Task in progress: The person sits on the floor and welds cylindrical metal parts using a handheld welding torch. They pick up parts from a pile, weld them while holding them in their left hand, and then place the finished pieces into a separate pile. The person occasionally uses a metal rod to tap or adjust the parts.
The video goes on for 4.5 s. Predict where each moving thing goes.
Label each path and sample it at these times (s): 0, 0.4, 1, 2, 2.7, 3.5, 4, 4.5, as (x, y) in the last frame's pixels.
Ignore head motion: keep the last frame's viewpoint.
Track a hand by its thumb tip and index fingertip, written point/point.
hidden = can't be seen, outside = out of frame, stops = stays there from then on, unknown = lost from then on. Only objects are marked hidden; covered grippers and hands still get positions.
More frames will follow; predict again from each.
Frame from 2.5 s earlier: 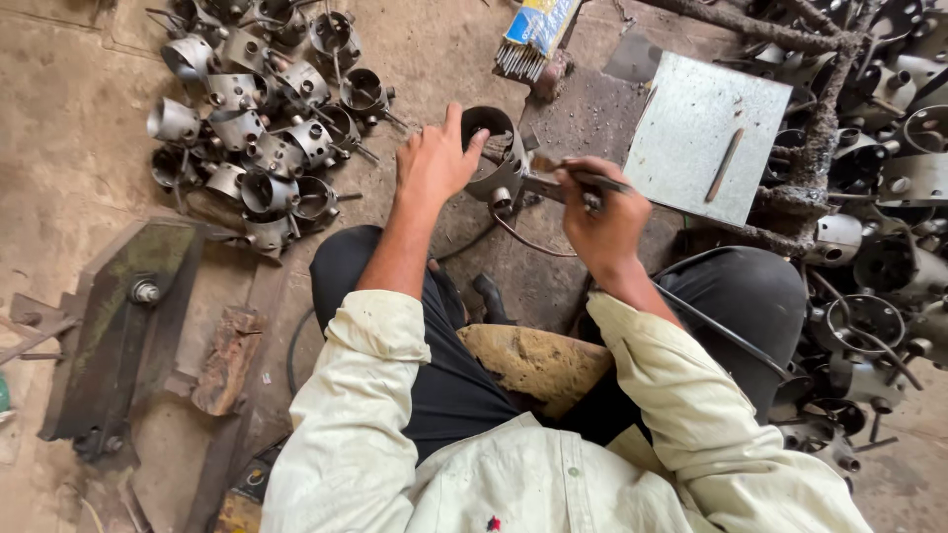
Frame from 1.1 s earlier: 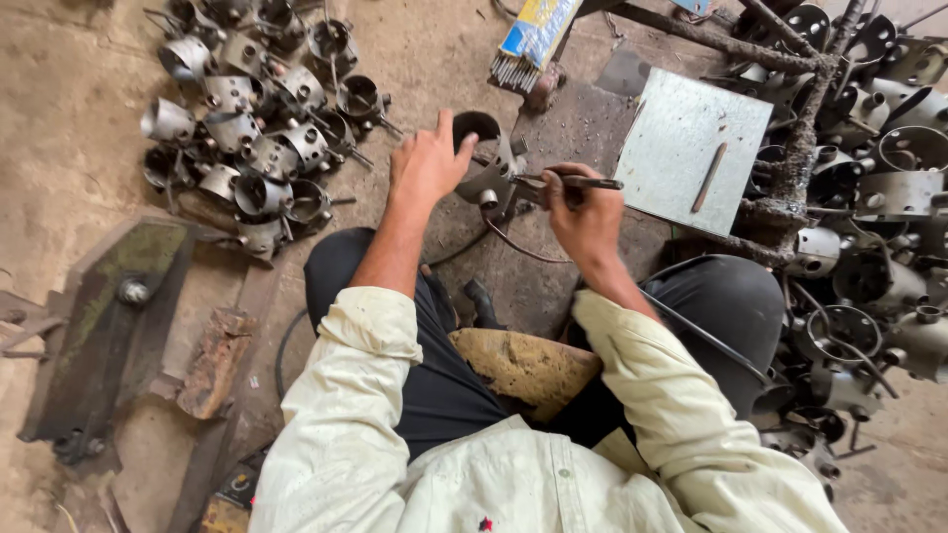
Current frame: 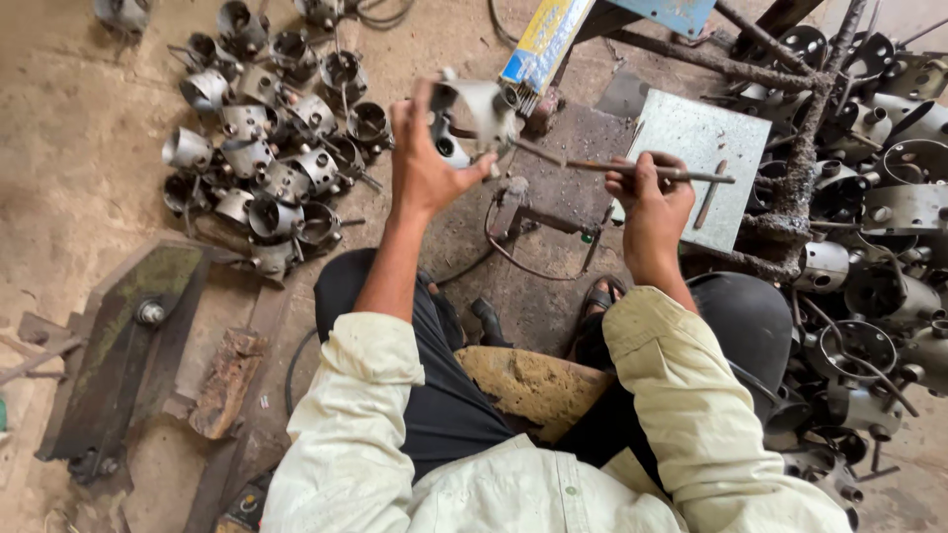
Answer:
perforated steel cylinder with stubs and rod: (471, 121) (465, 116) (467, 110) (534, 164) (519, 153) hidden hidden (441, 78)
flat steel chisel: (649, 172) (635, 174) (643, 183) (622, 165) (666, 164) (601, 158) (608, 135) (608, 135)
left hand: (490, 159)/(429, 80) (492, 146)/(413, 76) (500, 147)/(416, 75) (524, 186)/(570, 214) (492, 179)/(556, 174) unknown
right hand: (647, 157)/(645, 155) (641, 160)/(648, 158) (659, 166)/(651, 155) (615, 165)/(616, 155) (656, 156)/(677, 138) (644, 195)/(657, 171) (890, 477)/(890, 473) (696, 484)/(716, 495)

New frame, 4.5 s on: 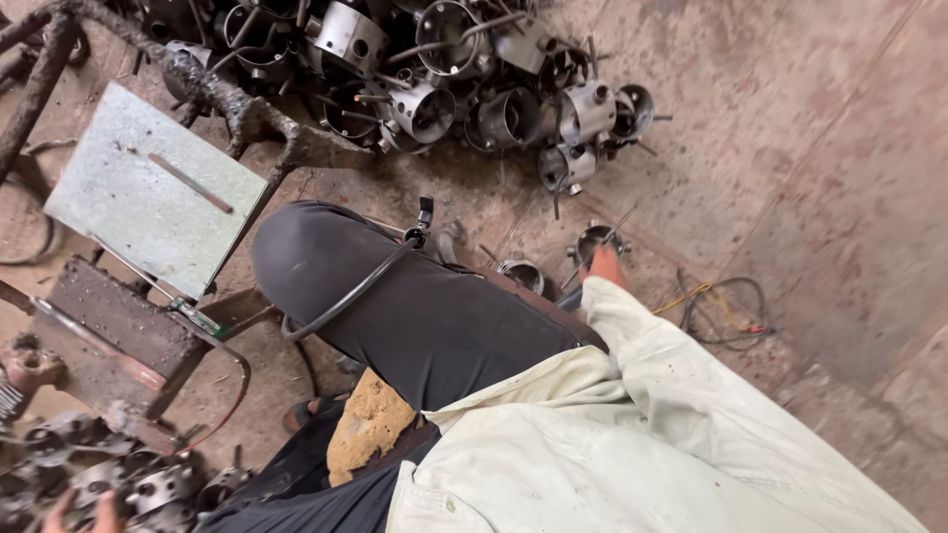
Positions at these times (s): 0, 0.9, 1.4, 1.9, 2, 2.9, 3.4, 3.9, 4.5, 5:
perforated steel cylinder with stubs and rod: (95, 490) hidden hidden outside stops
perforated steel cylinder with stubs and rod: (598, 247) (463, 172) (123, 528) (125, 522) (124, 515) (178, 453) (136, 500) (104, 520) outside outside
short metal rod: (190, 184) (190, 184) (190, 184) (220, 202) (220, 195) (96, 482) (175, 270) (191, 281) (148, 366) (148, 366)
left hand: (117, 474)/(73, 483) (52, 522)/(12, 522) outside/(110, 523) outside outside (144, 508)/(178, 468) outside/(129, 508) outside/(93, 522) outside outside
right hand: (575, 264)/(593, 241) (525, 195)/(506, 162) (131, 500)/(107, 490) (199, 247)/(188, 201) (205, 236)/(197, 202) (91, 493)/(56, 508) (185, 291)/(137, 272) (177, 303)/(160, 283) outside/(121, 485) (208, 491)/(188, 452)

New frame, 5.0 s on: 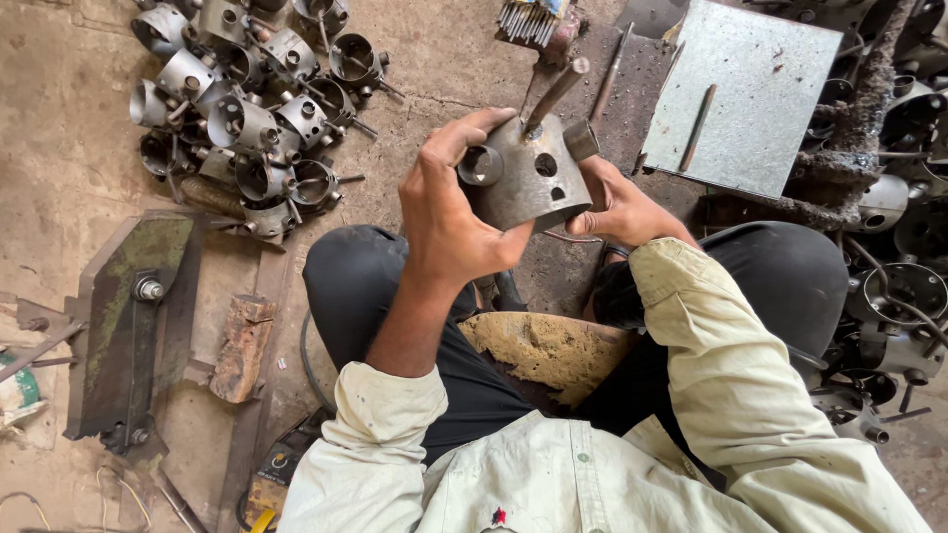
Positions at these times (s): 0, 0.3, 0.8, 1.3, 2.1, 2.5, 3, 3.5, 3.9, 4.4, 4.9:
perforated steel cylinder with stubs and rod: (526, 172) (525, 174) (515, 170) (517, 171) (486, 130) (498, 159) stops
flat steel chisel: (607, 83) (607, 83) (607, 83) (607, 83) (607, 83) (611, 83) (604, 137) (575, 177) (533, 163) (535, 172) (638, 122)
left hand: (543, 189)/(479, 133) (545, 192)/(479, 128) (502, 181)/(448, 116) (499, 178)/(476, 120) (522, 165)/(434, 81) (487, 191)/(502, 111) (478, 184)/(486, 103) (482, 184)/(485, 107) stops
right hand: (572, 228)/(557, 158) (570, 224)/(546, 169) (579, 213)/(538, 146) (572, 227)/(541, 138) (527, 203)/(538, 164) (610, 119)/(625, 105) (576, 127)/(596, 114) (542, 150)/(550, 140) (538, 147)/(544, 135) (539, 149)/(541, 139) (646, 88)/(646, 116)

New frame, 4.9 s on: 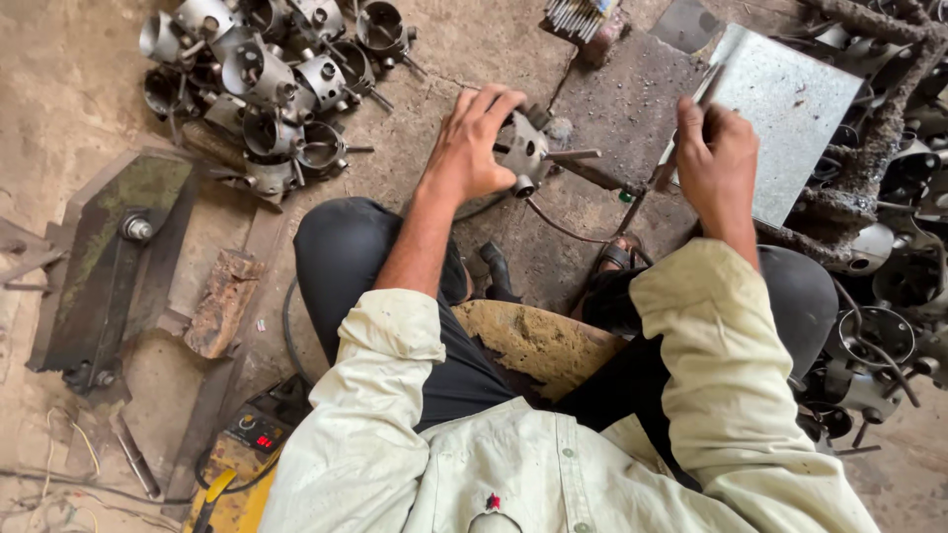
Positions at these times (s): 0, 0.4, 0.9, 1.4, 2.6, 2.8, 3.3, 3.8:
perforated steel cylinder with stubs and rod: (520, 150) (516, 148) (519, 146) (514, 136) (517, 123) (519, 119) stops
flat steel chisel: (684, 130) (644, 103) (763, 123) stops
black welding electrode holder with cable: hidden hidden hidden hidden (653, 304) (618, 272) (607, 270) (609, 269)
left hand: (505, 173)/(517, 104) (493, 168)/(513, 103) (494, 166)/(513, 99) (498, 160)/(503, 87) (502, 166)/(492, 72) (504, 165)/(493, 71) stops
right hand: (676, 107)/(669, 133) (630, 139)/(652, 111) (899, 230)/(902, 240) (773, 360)/(743, 372) (627, 310)/(697, 271) (589, 297)/(649, 245) (582, 291)/(641, 233) (585, 292)/(640, 237)

